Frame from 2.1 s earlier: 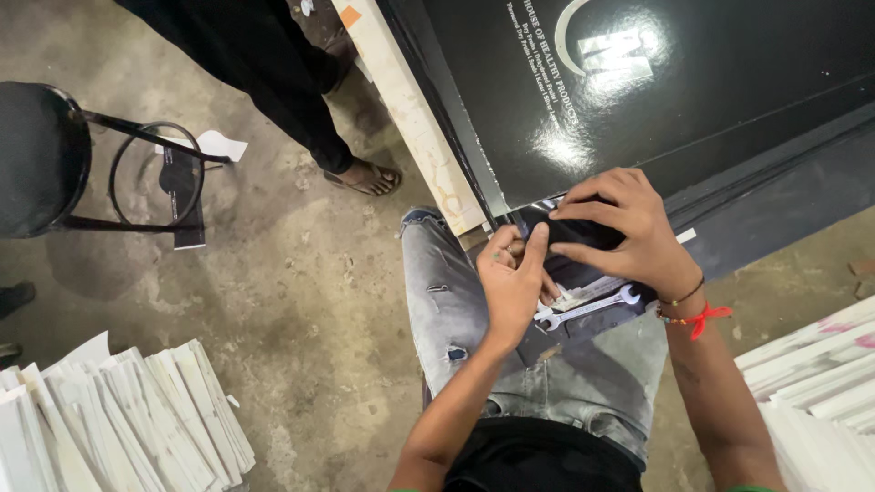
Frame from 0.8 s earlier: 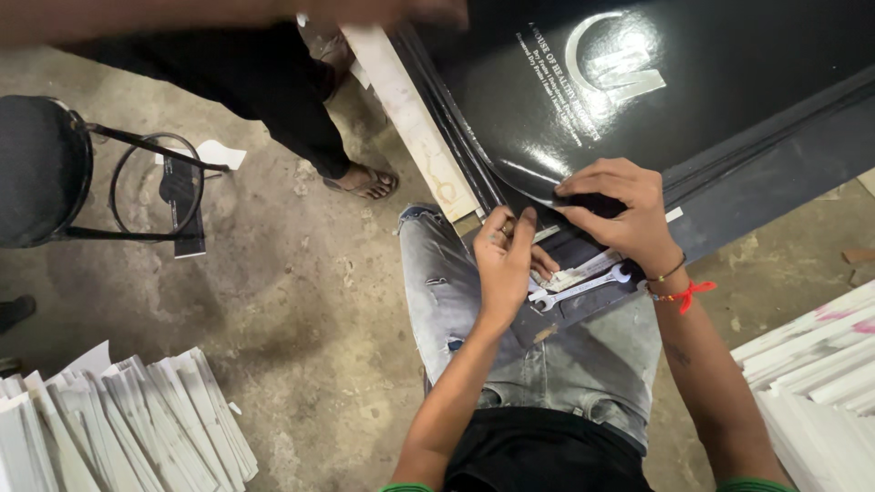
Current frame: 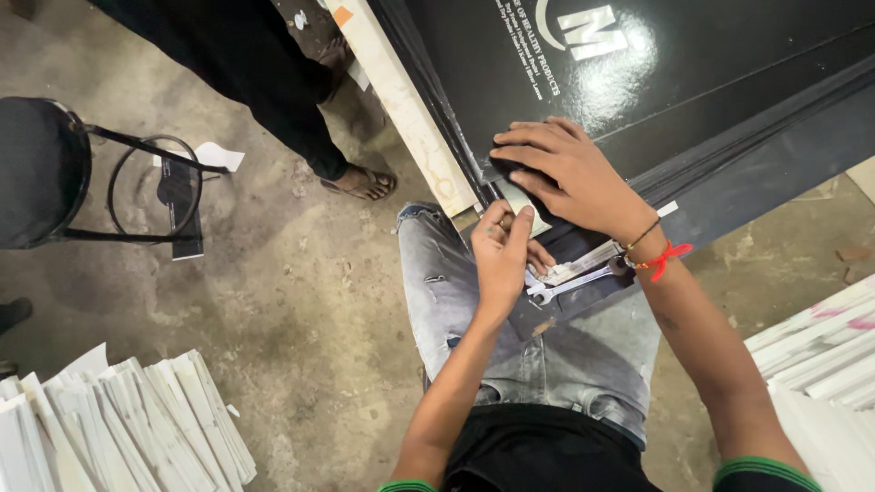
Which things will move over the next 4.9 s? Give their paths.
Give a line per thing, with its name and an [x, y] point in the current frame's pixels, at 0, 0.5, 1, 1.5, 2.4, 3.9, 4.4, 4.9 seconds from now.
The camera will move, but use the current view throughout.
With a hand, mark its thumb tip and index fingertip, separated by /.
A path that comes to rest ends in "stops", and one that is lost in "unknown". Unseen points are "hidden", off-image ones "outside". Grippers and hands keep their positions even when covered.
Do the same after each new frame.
glossy black printed sheet: hidden [707, 114] [723, 104] [690, 102] outside outside outside hidden
glossy black printed sheet: hidden hidden hidden hidden hidden [671, 118] [648, 22] outside
left hand: [528, 209]/[529, 221] [533, 202]/[526, 224] [508, 201]/[528, 222] [524, 205]/[524, 228] [513, 202]/[511, 226] [512, 198]/[506, 220] [508, 197]/[511, 215] [513, 201]/[520, 223]
right hand: [517, 181]/[502, 158] [558, 219]/[557, 176] [567, 189]/[568, 180] [569, 187]/[571, 180] [607, 131]/[592, 92] [541, 217]/[535, 171] [555, 184]/[552, 176] [574, 134]/[580, 120]

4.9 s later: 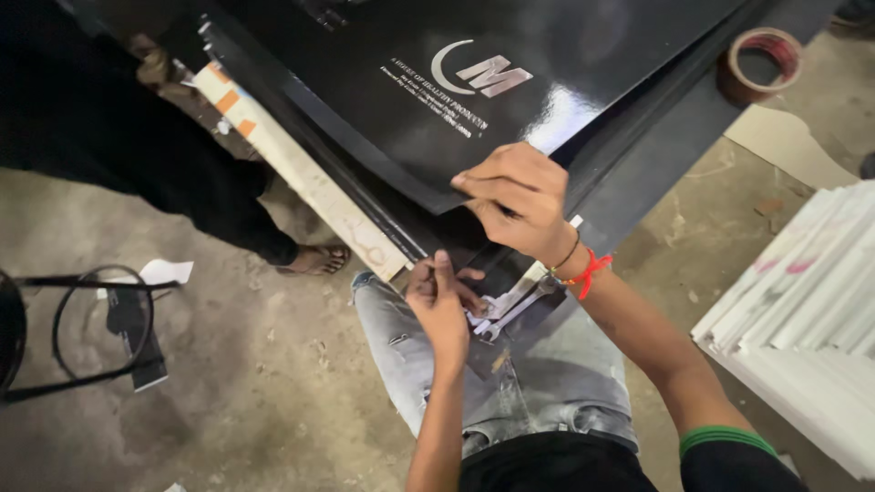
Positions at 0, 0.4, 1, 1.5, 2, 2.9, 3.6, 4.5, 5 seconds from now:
glossy black printed sheet: [479, 61] [483, 87] [479, 102] [479, 102] hidden hidden hidden hidden hidden
glossy black printed sheet: hidden hidden [573, 149] [557, 138] [525, 136] [546, 116] [472, 145] hidden hidden
glossy black printed sheet: hidden hidden hidden hidden hidden hidden [532, 167] [489, 157] [488, 136]
left hand: [439, 256]/[452, 274] [441, 253]/[455, 266] [439, 256]/[454, 271] [439, 288]/[422, 263] [437, 292]/[421, 267] [444, 253]/[450, 247] [455, 237]/[447, 234] [461, 259]/[452, 244] [461, 258]/[451, 247]
right hand: [464, 193]/[462, 182] [449, 227]/[423, 211] [471, 265]/[465, 240] [472, 224]/[482, 218] [470, 221]/[482, 217] [494, 169]/[466, 159] [483, 267]/[462, 221] [500, 228]/[494, 214] [514, 147]/[526, 147]

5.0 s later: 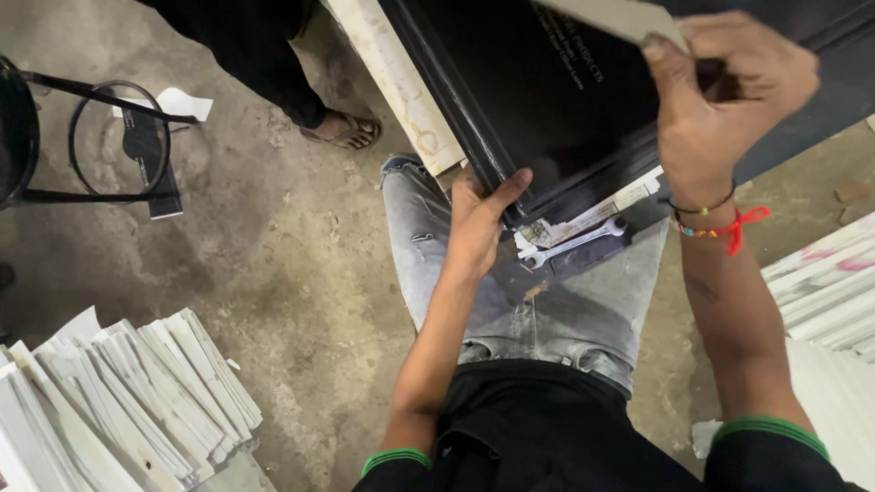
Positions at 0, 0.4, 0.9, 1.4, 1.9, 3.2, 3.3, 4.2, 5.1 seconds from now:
glossy black printed sheet: [643, 16] [584, 48] [565, 54] [565, 54] hidden hidden hidden hidden hidden
glossy black printed sheet: hidden hidden [708, 76] [660, 86] [619, 64] [555, 60] [546, 61] [546, 61] hidden
glossy black printed sheet: hidden hidden hidden hidden hidden hidden [673, 84] [630, 73] [568, 59]
right hand: [652, 47]/[667, 51] [513, 136]/[500, 114] [542, 152]/[538, 114] [569, 172]/[560, 125] [582, 144]/[580, 134] [538, 169]/[527, 123] [559, 181]/[550, 123] [589, 145]/[586, 134] [530, 126]/[494, 97]

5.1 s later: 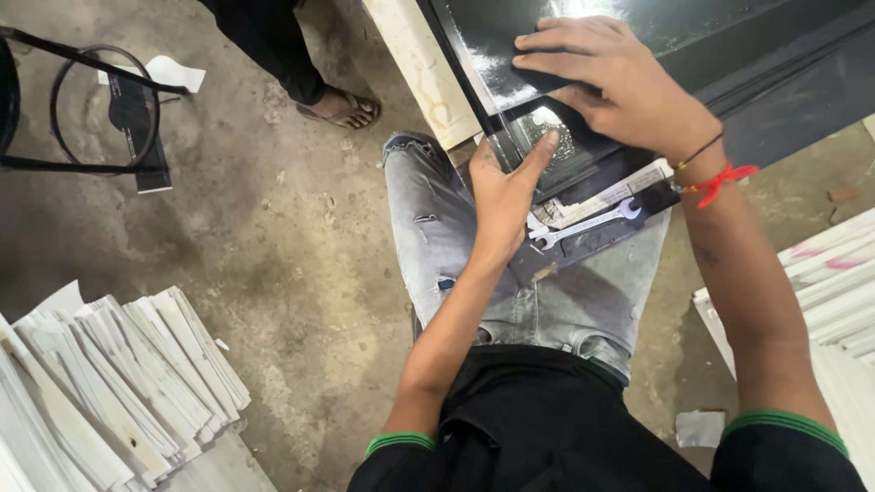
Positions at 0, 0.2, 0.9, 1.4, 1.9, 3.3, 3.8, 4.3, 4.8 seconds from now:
glossy black printed sheet: hidden hidden [693, 57] [706, 41] [651, 20] [537, 23] [537, 23] [537, 23] hidden
glossy black printed sheet: hidden hidden hidden hidden hidden [646, 62] [648, 56] [643, 52] [715, 21]
left hand: [553, 138]/[539, 123] [552, 138]/[540, 125] [560, 132]/[544, 122] [562, 153]/[544, 124] [545, 130]/[538, 146] [546, 139]/[543, 133] [541, 148]/[539, 132] stops
right hand: [555, 99]/[520, 65] [544, 97]/[517, 58] [604, 171]/[595, 111] [598, 169]/[595, 106] [621, 93]/[613, 88] [603, 122]/[608, 94] [609, 127]/[609, 93] [604, 129]/[601, 96] [702, 28]/[712, 35]

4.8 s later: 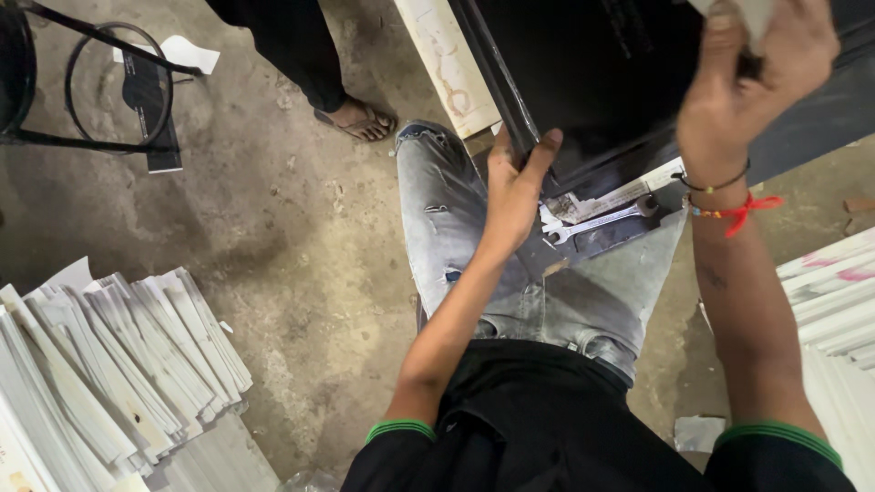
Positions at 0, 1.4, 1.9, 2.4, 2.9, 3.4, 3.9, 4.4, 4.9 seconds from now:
glossy black printed sheet: [731, 14] [582, 42] [582, 42] hidden hidden hidden hidden hidden hidden
glossy black printed sheet: hidden [641, 95] [653, 57] [633, 50] [590, 36] [587, 50] [570, 54] [570, 54] hidden
glossy black printed sheet: hidden hidden hidden hidden hidden hidden [651, 86] [624, 58] [623, 36]
left hand: [553, 137]/[547, 115] [565, 135]/[552, 121] [553, 139]/[546, 127] [565, 131]/[552, 133] [565, 135]/[554, 121] [565, 133]/[551, 116] [573, 127]/[556, 115] [551, 143]/[544, 128] [560, 139]/[542, 115]
right hand: [718, 20]/[728, 27] [609, 147]/[611, 98] [617, 122]/[615, 105] [654, 92]/[683, 106] [572, 91]/[564, 78] [620, 139]/[614, 98] [627, 152]/[612, 93] [637, 128]/[626, 81] [661, 71]/[665, 65]

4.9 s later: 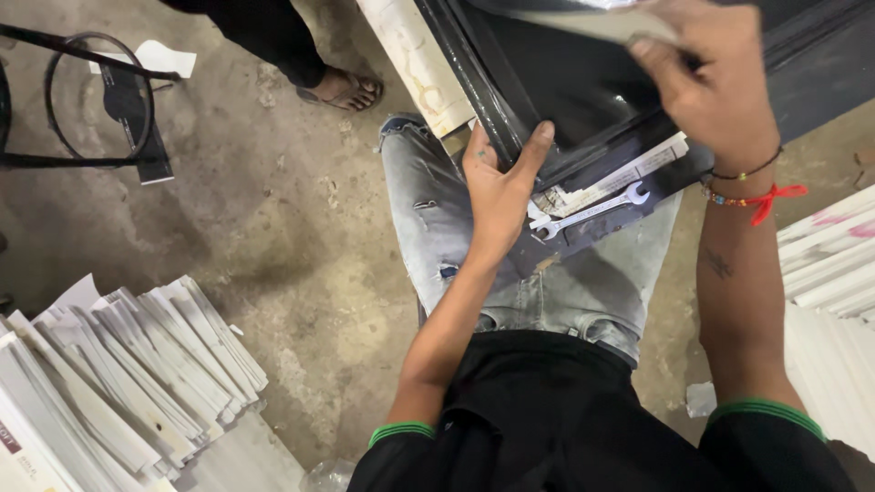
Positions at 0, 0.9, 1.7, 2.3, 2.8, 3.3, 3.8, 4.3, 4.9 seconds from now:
glossy black printed sheet: [602, 16] outside outside stops
glossy black printed sheet: hidden [738, 38] [723, 18] [670, 2] [637, 22] [635, 12] [611, 23] [634, 14] [643, 11]
left hand: [546, 130]/[525, 105] [525, 142]/[502, 123] [530, 130]/[518, 105] [533, 132]/[517, 99] [540, 129]/[518, 102] [539, 127]/[519, 98] [525, 124]/[502, 85] stops
right hand: [652, 44]/[656, 37] [556, 167]/[559, 87] [619, 89]/[592, 54] [581, 122]/[579, 79] [610, 126]/[616, 75] [583, 92]/[572, 51] [548, 123]/[550, 38] [551, 123]/[558, 38] [553, 125]/[561, 41]

